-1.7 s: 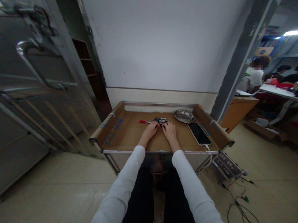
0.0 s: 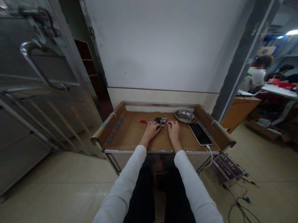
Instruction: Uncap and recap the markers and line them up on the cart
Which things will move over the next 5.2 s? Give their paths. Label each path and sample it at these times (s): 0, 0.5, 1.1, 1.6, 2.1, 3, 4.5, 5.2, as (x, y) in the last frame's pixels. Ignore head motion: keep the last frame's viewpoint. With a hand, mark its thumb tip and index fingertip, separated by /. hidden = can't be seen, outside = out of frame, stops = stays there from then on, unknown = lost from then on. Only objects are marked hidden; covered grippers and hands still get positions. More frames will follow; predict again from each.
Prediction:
black-capped marker: (162, 125) (160, 124) (146, 122) stops
left hand: (161, 128)/(162, 126) (160, 126)/(161, 123) (147, 122)/(148, 122) (150, 124)/(150, 122) (151, 125)/(151, 121) (158, 125)/(158, 125) (158, 126)/(160, 121) (160, 125)/(160, 124)

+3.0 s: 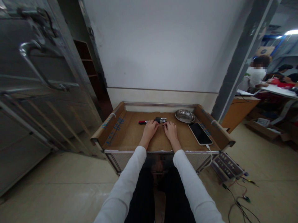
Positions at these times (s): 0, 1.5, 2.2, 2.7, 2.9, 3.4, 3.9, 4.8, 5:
black-capped marker: (160, 123) (160, 123) (160, 123) (150, 120) (146, 122) (145, 124) stops
left hand: (158, 125)/(158, 126) (158, 127)/(160, 121) (159, 125)/(160, 124) (153, 121)/(152, 120) (147, 123)/(147, 123) (147, 125)/(146, 124) (155, 124)/(157, 122) (161, 125)/(161, 124) (161, 123)/(162, 121)
right hand: (166, 126)/(164, 125) (165, 124)/(162, 124) (167, 123)/(165, 123) (161, 126)/(161, 116) (163, 126)/(163, 119) (165, 126)/(165, 122) (165, 126)/(165, 123) (165, 124)/(163, 123) (163, 124)/(160, 122)

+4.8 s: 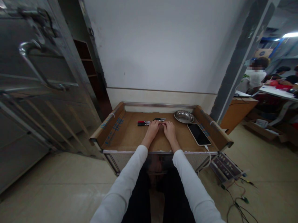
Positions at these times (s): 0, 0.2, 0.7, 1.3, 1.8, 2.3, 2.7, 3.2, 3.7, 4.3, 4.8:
black-capped marker: (160, 122) (160, 122) (160, 122) (159, 123) (158, 123) (146, 123) (144, 126) stops
left hand: (160, 125)/(161, 124) (160, 123)/(161, 121) (161, 126)/(162, 120) (158, 125)/(158, 123) (159, 125)/(159, 123) (148, 124)/(147, 124) (144, 127)/(144, 126) (154, 128)/(156, 128) (157, 123)/(159, 124) (158, 124)/(160, 122) (164, 126)/(163, 118)

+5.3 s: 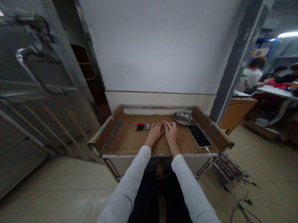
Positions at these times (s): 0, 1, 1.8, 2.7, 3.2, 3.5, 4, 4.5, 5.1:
black-capped marker: (161, 123) (157, 126) (144, 129) (142, 131) (142, 131) (142, 131) (142, 131) (147, 129) (159, 127)
left hand: (163, 129)/(164, 123) (159, 128)/(159, 126) (145, 131)/(145, 129) (158, 130)/(160, 128) (157, 130)/(159, 128) (158, 130)/(159, 128) (158, 131)/(160, 129) (150, 130)/(152, 128) (157, 131)/(159, 124)
right hand: (166, 124)/(164, 121) (165, 127)/(161, 123) (164, 130)/(163, 121) (165, 130)/(163, 126) (165, 131)/(163, 126) (165, 130)/(163, 126) (165, 130)/(163, 126) (165, 130)/(163, 127) (162, 131)/(160, 129)

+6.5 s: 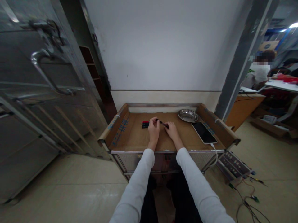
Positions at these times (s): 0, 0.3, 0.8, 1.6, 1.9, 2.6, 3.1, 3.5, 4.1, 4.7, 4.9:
black-capped marker: (148, 127) (148, 127) (148, 127) (148, 127) (148, 127) (148, 127) (154, 125) (162, 123) (161, 123) (156, 123) (160, 123)
left hand: (158, 121)/(156, 118) (154, 121)/(154, 120) (159, 124)/(160, 123) (162, 125)/(162, 124) (161, 125)/(160, 124) (156, 127)/(156, 125) (158, 127)/(158, 125) (162, 125)/(161, 122) (158, 123)/(157, 119) (151, 122)/(150, 119) (156, 124)/(156, 122)

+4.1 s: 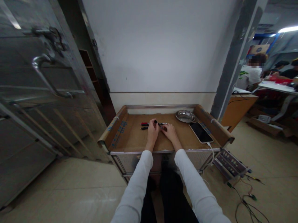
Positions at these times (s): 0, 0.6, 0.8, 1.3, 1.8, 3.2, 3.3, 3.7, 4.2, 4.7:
black-capped marker: (147, 128) (147, 128) (147, 128) (147, 128) (147, 128) (147, 128) (147, 128) (147, 128) (148, 128) (161, 123)
left hand: (157, 123)/(156, 119) (150, 123)/(148, 120) (155, 125)/(154, 122) (157, 128)/(158, 126) (152, 128)/(154, 125) (159, 127)/(160, 127) (160, 128)/(160, 128) (155, 126)/(156, 126) (153, 126)/(153, 125) (161, 124)/(159, 122)
right hand: (162, 129)/(162, 127) (163, 128)/(162, 127) (166, 125)/(165, 124) (164, 128)/(162, 127) (164, 128)/(162, 127) (168, 128)/(166, 128) (168, 128)/(166, 128) (168, 128)/(166, 127) (167, 127)/(166, 122) (164, 128)/(163, 126)

